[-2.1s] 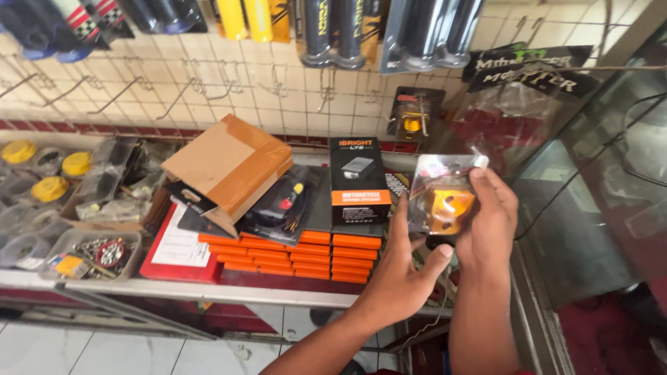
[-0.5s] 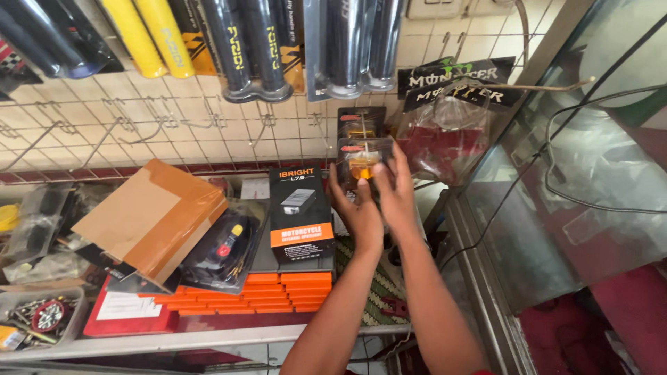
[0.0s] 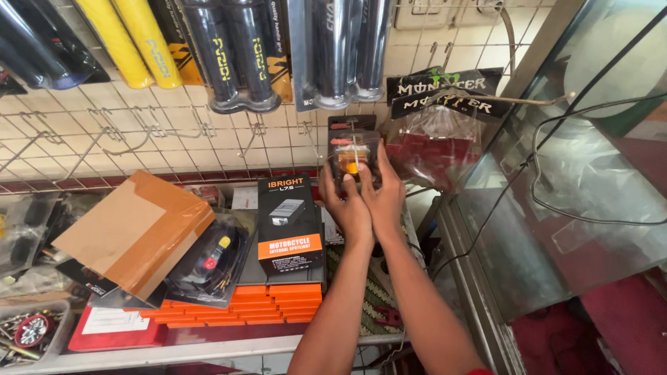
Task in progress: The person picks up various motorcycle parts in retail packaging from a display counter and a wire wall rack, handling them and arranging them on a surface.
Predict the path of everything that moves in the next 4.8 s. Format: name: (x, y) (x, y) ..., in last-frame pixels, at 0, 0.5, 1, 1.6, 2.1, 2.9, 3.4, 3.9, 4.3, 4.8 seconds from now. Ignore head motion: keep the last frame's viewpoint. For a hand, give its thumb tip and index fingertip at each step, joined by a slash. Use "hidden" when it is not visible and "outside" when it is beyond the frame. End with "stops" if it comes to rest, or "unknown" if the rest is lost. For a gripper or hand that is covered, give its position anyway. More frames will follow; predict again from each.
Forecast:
left hand: (347, 177)/(327, 162) (348, 176)/(331, 160) (384, 209)/(351, 188) (310, 252)/(280, 233) (178, 298)/(100, 299) outside outside unknown
right hand: (361, 165)/(381, 139) (359, 163)/(379, 138) (378, 197)/(384, 177) (303, 211)/(305, 172) (301, 221)/(306, 184) outside outside unknown

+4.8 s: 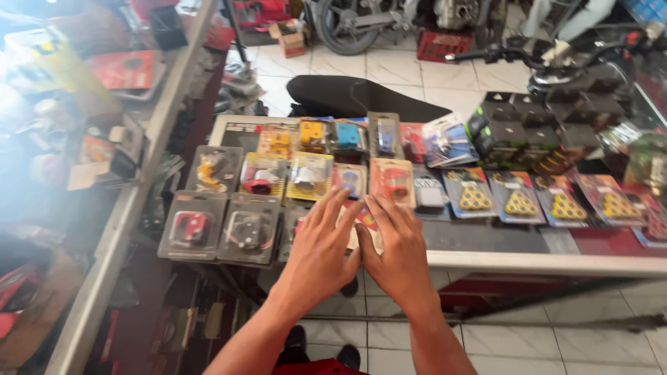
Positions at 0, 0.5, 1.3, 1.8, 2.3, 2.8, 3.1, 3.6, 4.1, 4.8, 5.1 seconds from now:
gold part on red-checkered SRC card: (275, 142) (278, 144) (282, 146) (275, 136) (289, 79) (406, 160) (444, 202) (487, 275) outside outside outside
left hand: (355, 246)/(359, 199) (254, 138)/(243, 129) (281, 131)/(278, 138) (278, 126)/(277, 119) (282, 80)/(264, 60) (402, 138)/(394, 122) (448, 178)/(441, 165) (477, 285)/(475, 252) outside outside outside
right hand: (360, 225)/(368, 196) (265, 136)/(273, 127) (278, 126)/(285, 130) (263, 110)/(273, 108) (301, 78)/(311, 59) (425, 162)/(437, 134) (466, 209)/(480, 182) (504, 291)/(533, 276) outside outside unknown

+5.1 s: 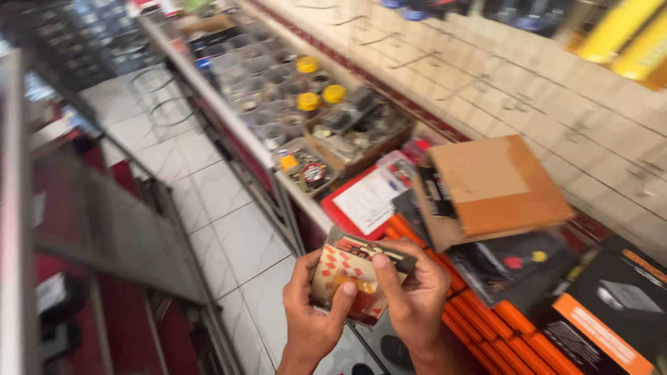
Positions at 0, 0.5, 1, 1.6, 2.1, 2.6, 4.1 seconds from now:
gold part on red-checkered SRC card: (356, 279) (393, 278) outside outside outside outside outside
left hand: (351, 282)/(333, 253) (382, 278)/(375, 244) outside/(511, 340) outside outside outside outside
right hand: (379, 257)/(377, 249) (418, 270)/(419, 263) outside outside outside outside outside

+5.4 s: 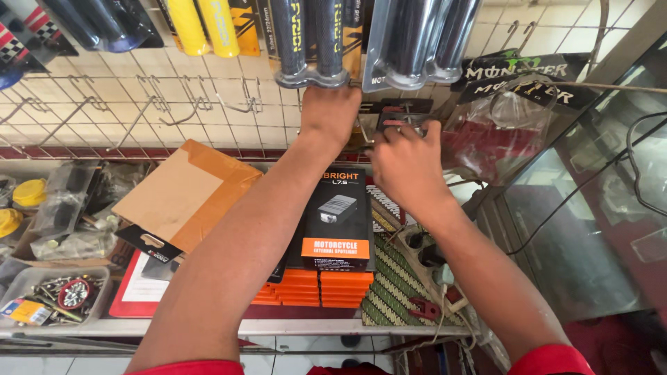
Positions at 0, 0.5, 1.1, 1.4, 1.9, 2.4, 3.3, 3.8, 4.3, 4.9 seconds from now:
left hand: (346, 103)/(349, 104) (343, 104)/(346, 104) (343, 103)/(346, 101) (341, 112)/(343, 106) (353, 128)/(357, 119) (355, 148)/(361, 133) (271, 248)/(258, 189) outside outside outside
right hand: (376, 156)/(382, 150) (363, 136)/(369, 136) (363, 142)/(368, 132) (408, 145)/(411, 119) (412, 155)/(429, 144) (392, 156)/(432, 138) (313, 241)/(309, 207) outside outside outside

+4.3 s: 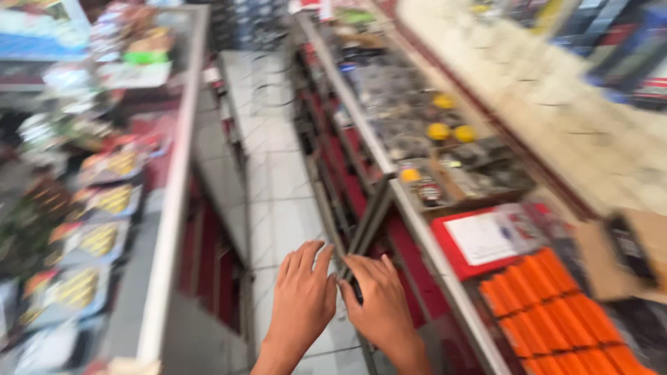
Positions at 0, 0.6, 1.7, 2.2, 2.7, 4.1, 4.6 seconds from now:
left hand: (330, 279)/(328, 250) (219, 284)/(200, 259) outside outside outside outside outside
right hand: (343, 283)/(347, 258) (230, 290)/(220, 267) outside outside outside outside outside

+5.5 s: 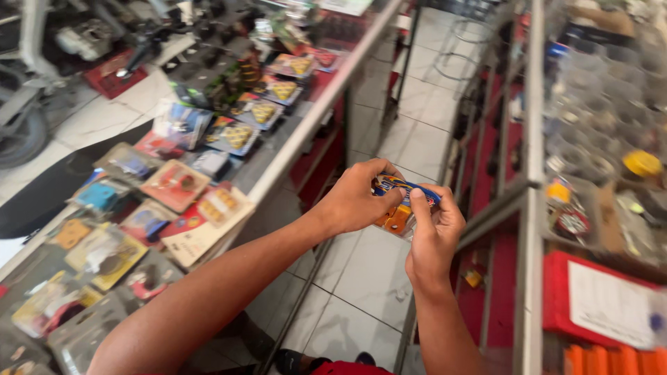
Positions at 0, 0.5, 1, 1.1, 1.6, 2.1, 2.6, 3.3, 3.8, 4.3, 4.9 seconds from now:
yellow part on blue blister card: (399, 206) (485, 254) (557, 278) (568, 288) outside hidden outside outside outside outside outside
left hand: (401, 194)/(396, 186) (493, 239)/(493, 236) (575, 269)/(571, 265) (589, 280)/(584, 274) outside unknown
right hand: (417, 192)/(415, 192) (512, 243)/(508, 241) (586, 280)/(584, 279) (598, 292)/(597, 290) outside unknown

